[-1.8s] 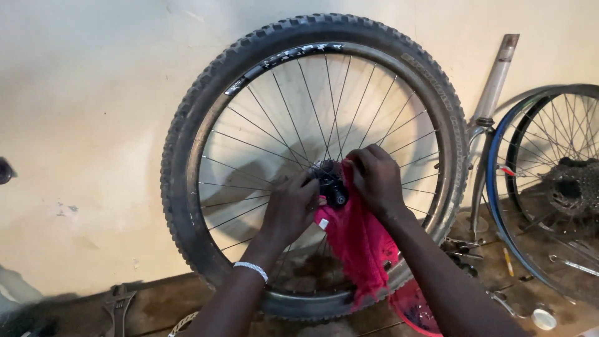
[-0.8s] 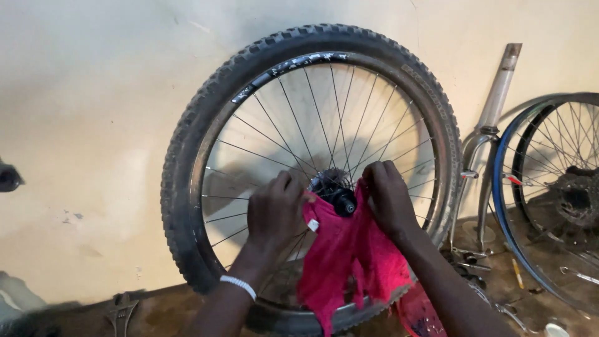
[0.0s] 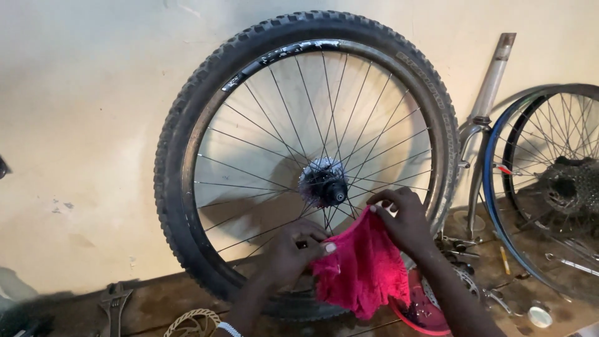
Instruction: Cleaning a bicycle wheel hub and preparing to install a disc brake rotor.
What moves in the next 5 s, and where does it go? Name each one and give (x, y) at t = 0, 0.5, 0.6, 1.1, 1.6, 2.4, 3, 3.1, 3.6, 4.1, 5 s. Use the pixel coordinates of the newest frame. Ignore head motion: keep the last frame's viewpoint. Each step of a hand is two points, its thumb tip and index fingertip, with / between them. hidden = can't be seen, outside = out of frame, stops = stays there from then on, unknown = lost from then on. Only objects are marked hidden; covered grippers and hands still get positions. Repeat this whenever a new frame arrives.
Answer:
pink cleaning cloth: (361, 265) (324, 294) (309, 290) (312, 282) (295, 263) (284, 206) (276, 204) (280, 200) (298, 216) (295, 218) (309, 225)
small metal chain tool: hidden hidden hidden hidden hidden (315, 235) (324, 233) (325, 232) (331, 231) (334, 241) (339, 259)
left hand: (331, 248)/(328, 243) (306, 232)/(310, 231) (306, 234)/(306, 218) (300, 225)/(299, 218) (284, 223)/(279, 235) (298, 195)/(307, 194) (323, 192)/(314, 186) (330, 191)/(322, 183) (326, 201)/(311, 209) (328, 206)/(307, 211) (339, 227)/(331, 240)
right hand: (373, 207)/(370, 203) (317, 246)/(315, 234) (311, 239)/(309, 227) (301, 229)/(295, 205) (281, 190)/(266, 189) (333, 166)/(322, 151) (355, 199)/(360, 195) (348, 207)/(354, 209) (372, 193)/(378, 190) (359, 201)/(363, 202) (361, 194)/(367, 194)

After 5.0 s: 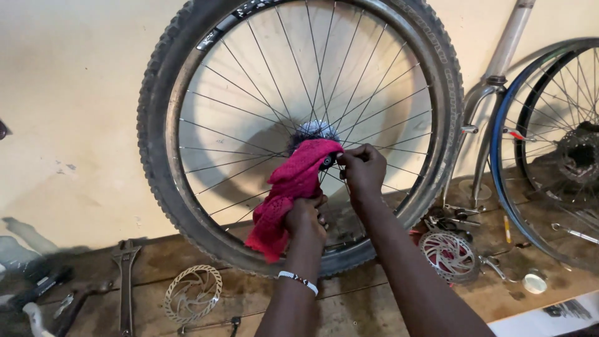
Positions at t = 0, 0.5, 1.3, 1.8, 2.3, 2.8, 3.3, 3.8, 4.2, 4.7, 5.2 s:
pink cleaning cloth: (290, 187) (286, 180) (293, 193) (302, 225) (312, 262) (389, 218) (340, 212) (342, 209) (338, 211) (325, 223) (325, 235)
left hand: (323, 191)/(314, 203) (305, 171)/(303, 180) (315, 225)/(312, 219) unknown
right hand: (340, 157)/(346, 156) (334, 179)/(342, 183) (341, 175)/(343, 173) (336, 152)/(338, 154) (333, 224)/(335, 230) (338, 164)/(332, 149) (335, 150)/(334, 141) (336, 162)/(337, 156) (319, 138)/(322, 134) (332, 154)/(339, 157) (328, 177)/(340, 181)

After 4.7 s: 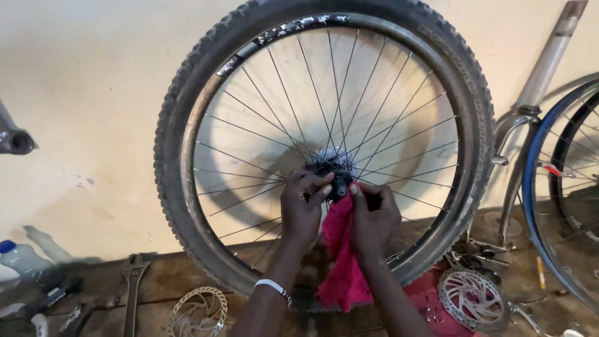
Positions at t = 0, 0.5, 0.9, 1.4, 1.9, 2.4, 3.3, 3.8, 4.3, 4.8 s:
pink cleaning cloth: (341, 255) (339, 264) (327, 256) (319, 262) (320, 272) (327, 275) (343, 305) stops
silver disc brake rotor: (197, 315) (197, 315) (197, 315) (197, 315) (197, 315) (197, 315) (198, 313) (190, 313) (191, 314) (179, 313)
left hand: (330, 185)/(332, 172) (331, 186)/(333, 172) (321, 177)/(333, 170) (319, 174)/(334, 172) (319, 176)/(333, 174) (293, 269)/(294, 269) (192, 323)/(176, 300) (158, 306)/(149, 308) (155, 284)/(149, 306) (158, 291)/(162, 295)
right hand: (352, 185)/(359, 188) (346, 209)/(359, 212) (334, 213)/(337, 196) (336, 226)/(331, 192) (343, 241)/(350, 213) (316, 301)/(319, 302) (231, 325)/(231, 318) (197, 326)/(201, 308) (209, 315)/(205, 304) (186, 327)/(190, 304)

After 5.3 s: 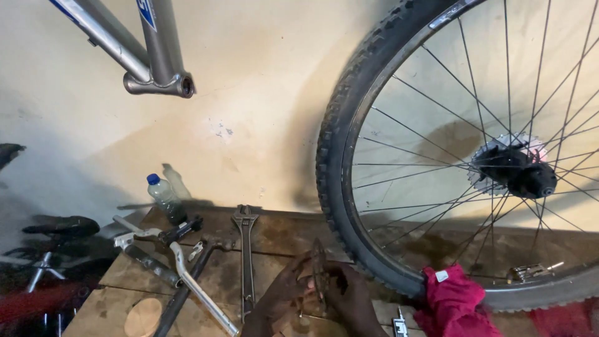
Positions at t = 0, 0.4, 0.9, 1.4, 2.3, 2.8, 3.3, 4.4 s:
pink cleaning cloth: (455, 304) (455, 304) (455, 304) (470, 292) (463, 295) (470, 308) (463, 323) (459, 313)
silver disc brake rotor: (319, 274) (347, 279) (429, 303) outside outside (546, 277) (561, 309) (561, 297)
left hand: (312, 281)/(315, 253) (338, 282)/(338, 253) (372, 281)/(394, 267) (525, 300)/(531, 268) (542, 275)/(553, 277) (500, 281)/(491, 262) (499, 294)/(495, 270) (494, 268)/(516, 264)
right hand: (322, 283)/(323, 267) (353, 294)/(345, 275) (445, 309)/(442, 294) outside/(590, 314) (590, 281)/(594, 262) (574, 298)/(572, 279) (578, 296)/(568, 270) (566, 290)/(559, 275)

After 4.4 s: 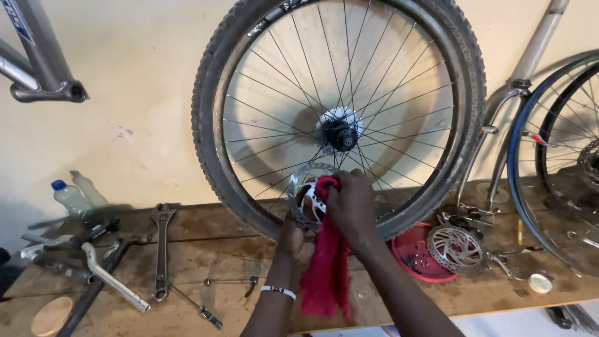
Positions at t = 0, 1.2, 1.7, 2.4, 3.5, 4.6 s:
pink cleaning cloth: (327, 253) (342, 259) (341, 280) (342, 281) (351, 286) (371, 195)
silver disc brake rotor: (314, 197) (304, 187) (314, 191) (332, 198) (388, 221) (391, 206)
left hand: (302, 197)/(315, 191) (297, 198)/(300, 181) (309, 188)/(310, 175) (341, 192)/(338, 179) (356, 272)/(354, 251) (379, 212)/(382, 186)
right hand: (329, 196)/(329, 189) (358, 217)/(355, 217) (334, 207)/(340, 185) (334, 210)/(337, 181) (404, 222)/(393, 203) (398, 212)/(391, 203)

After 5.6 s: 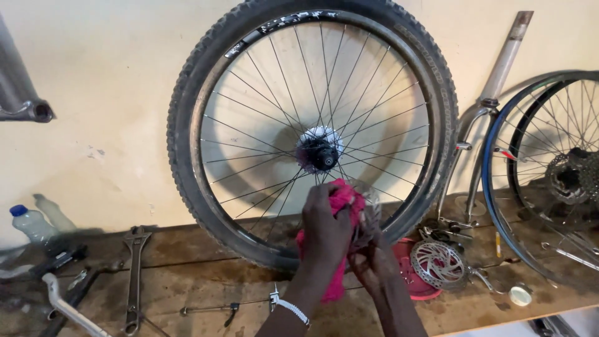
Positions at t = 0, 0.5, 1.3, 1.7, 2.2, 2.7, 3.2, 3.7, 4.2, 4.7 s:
pink cleaning cloth: (342, 220) (344, 245) (348, 245) (349, 244) (349, 282) (320, 290) (310, 280) stops
silver disc brake rotor: (358, 215) (359, 213) (365, 210) (363, 203) (345, 197) (383, 200) (342, 171) (327, 152) (325, 154) (321, 153)
left hand: (345, 203)/(341, 188) (340, 203)/(344, 184) (353, 219)/(343, 200) (343, 194)/(339, 191) (348, 222)/(352, 235) (322, 268)/(315, 268) (322, 190)/(316, 184) (296, 166)/(293, 159) (296, 166)/(293, 160) (299, 172)/(293, 165)
right hand: (365, 221)/(359, 214) (364, 217)/(358, 211) (368, 217)/(362, 201) (373, 218)/(366, 212) (357, 208)/(361, 184) (402, 201)/(380, 189) (334, 182)/(351, 162) (318, 163)/(333, 140) (327, 164)/(336, 143) (329, 166)/(333, 146)

